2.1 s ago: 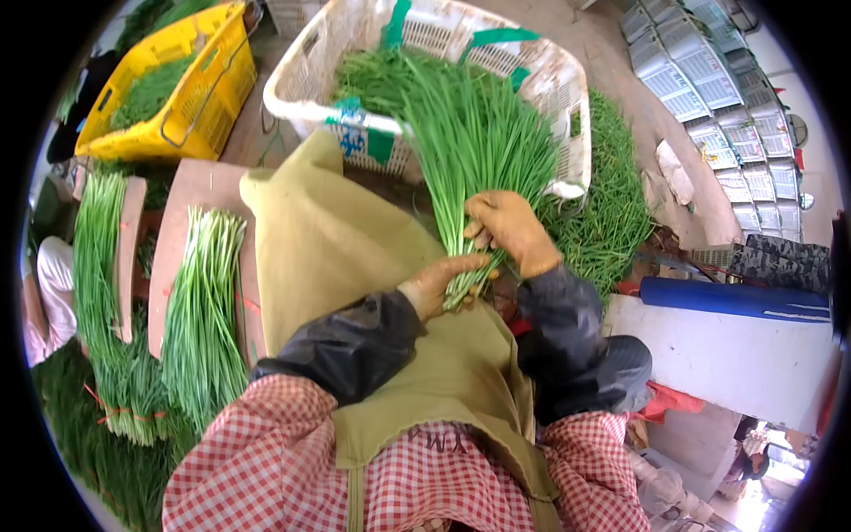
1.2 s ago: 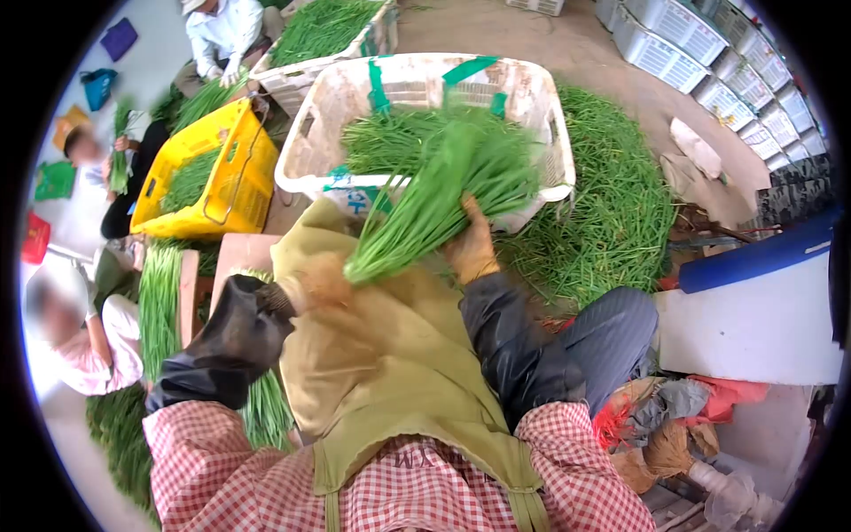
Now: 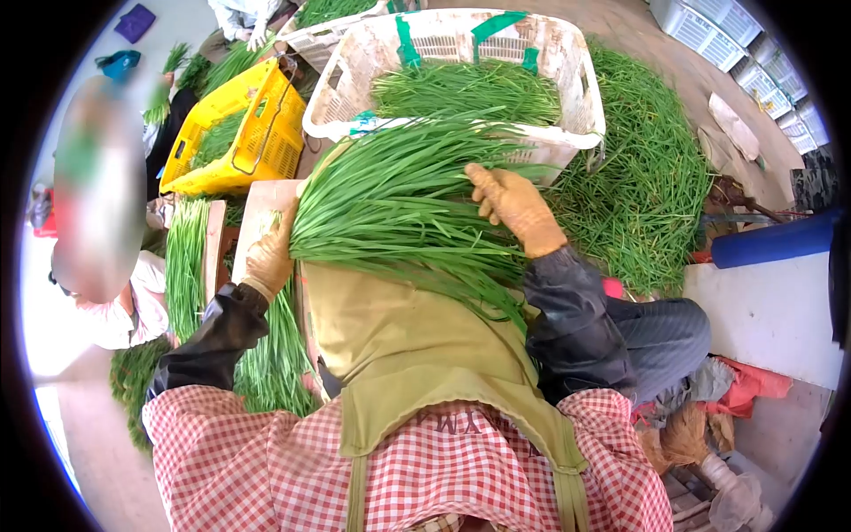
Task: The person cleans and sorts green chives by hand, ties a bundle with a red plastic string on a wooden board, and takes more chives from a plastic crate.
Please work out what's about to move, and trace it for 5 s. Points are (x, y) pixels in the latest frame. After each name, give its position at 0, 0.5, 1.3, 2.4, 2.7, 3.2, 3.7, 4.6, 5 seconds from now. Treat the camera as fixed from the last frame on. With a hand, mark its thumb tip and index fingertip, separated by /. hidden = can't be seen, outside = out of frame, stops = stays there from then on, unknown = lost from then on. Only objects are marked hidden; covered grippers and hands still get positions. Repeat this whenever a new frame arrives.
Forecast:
right hand: (472, 167)/(481, 198) (590, 152)/(574, 158) (400, 219)/(414, 215) (597, 197)/(603, 203) (586, 176)/(581, 213) (548, 136)/(537, 146) (563, 114)/(549, 128) (558, 120)/(547, 127) (498, 107)/(504, 147)

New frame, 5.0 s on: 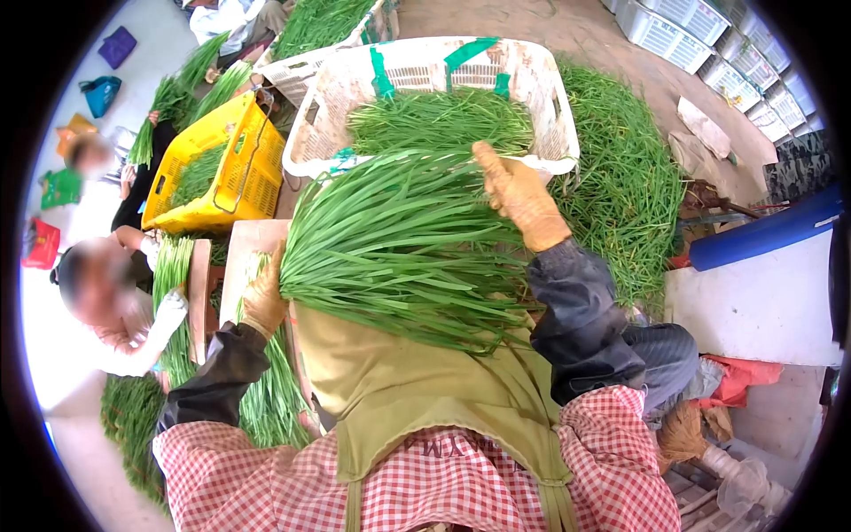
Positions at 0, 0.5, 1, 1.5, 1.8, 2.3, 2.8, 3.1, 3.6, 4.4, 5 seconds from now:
bunch of green chives: (392, 246) (390, 247) (387, 239) (385, 233) (366, 212) (367, 217) (373, 213) (364, 220) (366, 249) (372, 265) (374, 258)
left hand: (286, 284)/(279, 239) (290, 287)/(280, 240) (286, 291)/(275, 244) (289, 293)/(287, 260) (293, 308)/(301, 279) (289, 299)/(296, 273) (293, 303)/(302, 275) (291, 298)/(289, 270) (262, 287)/(257, 247) (254, 260)/(266, 225) (261, 261)/(272, 225)
right hand: (478, 147)/(484, 184) (491, 168)/(487, 204) (476, 186)/(469, 216) (499, 130)/(494, 149) (571, 200)/(556, 223) (502, 189)/(500, 221) (498, 266)/(487, 279) (533, 279)/(531, 275) (471, 250)/(473, 261) (582, 279)/(587, 273) (457, 227)/(470, 258)

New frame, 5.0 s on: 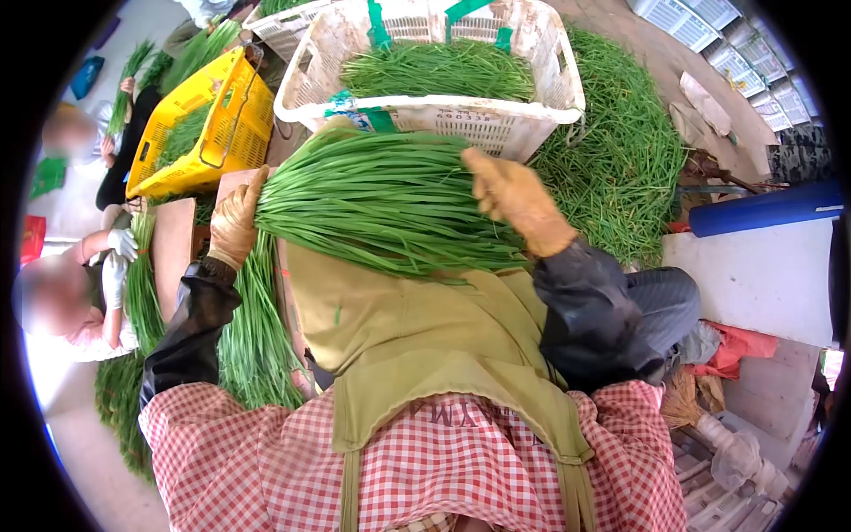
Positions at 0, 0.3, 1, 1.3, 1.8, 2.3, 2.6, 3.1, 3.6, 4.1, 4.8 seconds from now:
bunch of green chives: (372, 199) (377, 200) (385, 196) (384, 197) (378, 186) (380, 178) (384, 173) (359, 173) (318, 216) (309, 262) (259, 204)
left hand: (251, 207)/(263, 165) (251, 214)/(260, 170) (266, 209)/(264, 168) (267, 213)/(263, 171) (269, 225)/(259, 185) (275, 227)/(260, 190) (278, 226)/(262, 189) (260, 224)/(251, 197) (230, 253)/(224, 245) (198, 279)/(189, 234) (238, 177)/(247, 148)
right hand: (469, 158)/(480, 193) (560, 128)/(558, 140) (490, 142)/(482, 163) (544, 138)/(532, 151) (579, 148)/(566, 169) (575, 185)/(572, 193) (535, 230)/(533, 255) (512, 190)/(505, 206) (260, 333)/(188, 217) (283, 277)/(249, 226) (262, 225)/(243, 140)

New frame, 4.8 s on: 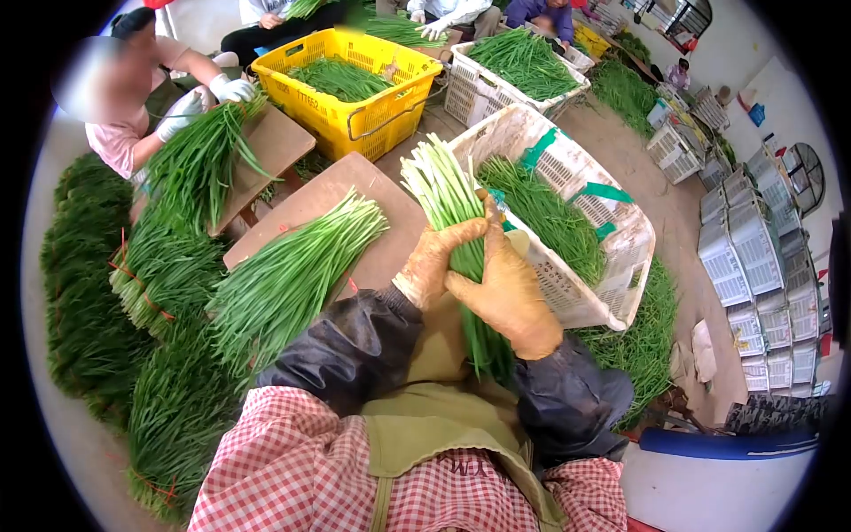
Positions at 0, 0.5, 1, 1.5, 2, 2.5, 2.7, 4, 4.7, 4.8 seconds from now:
bunch of green chives: (468, 253) (502, 275) (464, 181) (502, 398) (522, 399) (503, 392) (498, 388) (298, 278) (294, 261) (295, 262)
bunch of trimmed green chives: (295, 273) (295, 273) (295, 273) (295, 273) (295, 273) (295, 273) (295, 273) (295, 273) (277, 245) (281, 254)
left hand: (482, 225)/(488, 205) (520, 252)/(527, 222) (489, 55)/(518, 68) (542, 392)/(536, 402) (549, 374)/(548, 390) (544, 380)/(551, 383) (553, 376)/(551, 387) (219, 244)/(209, 214) (329, 272)/(309, 223) (326, 270)/(309, 223)
right hand: (457, 269)/(498, 200) (523, 230)/(531, 231) (718, 324)/(721, 326) (589, 378)/(589, 361) (577, 349)/(579, 349) (603, 386)/(570, 355) (586, 332)/(565, 301) (362, 198)/(361, 197) (378, 188)/(376, 194) (407, 202)/(404, 206)

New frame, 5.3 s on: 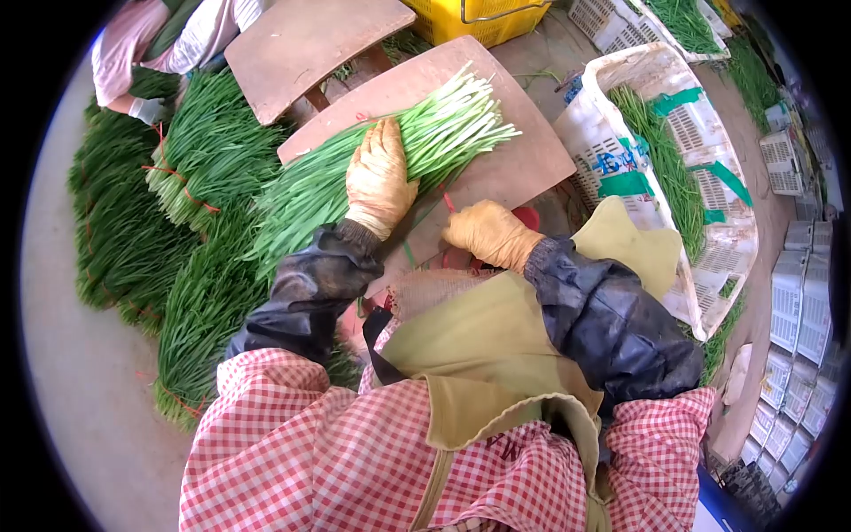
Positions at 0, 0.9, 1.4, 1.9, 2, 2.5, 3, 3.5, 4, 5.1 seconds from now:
bunch of green chives: (372, 170) (342, 182) (374, 179) (376, 188) (378, 184) (385, 189) (390, 184) (391, 182) (380, 190) (348, 179)
bunch of trimmed green chives: (362, 176) (345, 189) (377, 190) (379, 198) (383, 194) (392, 198) (388, 195) (389, 190) (389, 199) (348, 179)
red plastic string: (448, 203) (363, 118) (387, 106) (377, 118) (382, 118) (385, 113) (380, 123) (377, 126) (390, 121) (376, 102)
left hand: (412, 177)/(390, 118) (420, 172)/(386, 130) (398, 131)/(395, 118) (377, 124)/(375, 124) (383, 119)/(382, 120) (388, 112)/(389, 118) (383, 125)/(385, 127) (355, 113)/(383, 127) (383, 109)/(394, 120) (421, 166)/(393, 121)
right hand: (458, 235)/(457, 235) (369, 117)/(381, 109) (398, 120)/(407, 111) (396, 122)/(408, 124) (396, 123)/(408, 128) (397, 119)/(409, 126) (395, 127)/(404, 133) (398, 131)/(404, 136) (394, 125)/(408, 124) (396, 124)/(392, 142)

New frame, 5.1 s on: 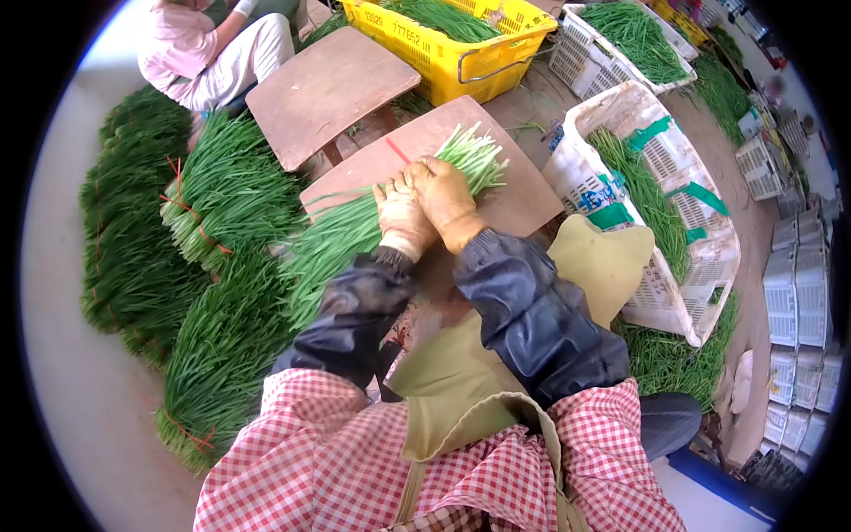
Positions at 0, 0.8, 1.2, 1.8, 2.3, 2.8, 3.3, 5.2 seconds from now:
bunch of green chives: (372, 219) (388, 227) (303, 157) (499, 92) (455, 157) (467, 165) (480, 178) (418, 183)
bunch of trimmed green chives: (366, 223) (380, 233) (303, 157) (499, 92) (455, 157) (467, 165) (480, 178) (418, 183)
red plastic string: (399, 153) (344, 240) (476, 151) (443, 165) (463, 205) (389, 186) (443, 223) (441, 190)
left hand: (432, 211)/(408, 172) (445, 283)/(443, 266) (358, 138)/(373, 126) (431, 84)/(432, 101) (434, 238)/(398, 175) (427, 228)/(398, 208) (431, 221)/(415, 162) (426, 212)/(421, 151)
right hand: (418, 171)/(413, 186) (366, 241)/(367, 205) (487, 101)/(492, 81) (494, 118)/(481, 121) (459, 206)/(451, 210) (405, 201)/(399, 218) (452, 246)/(459, 248) (558, 210)/(557, 206)

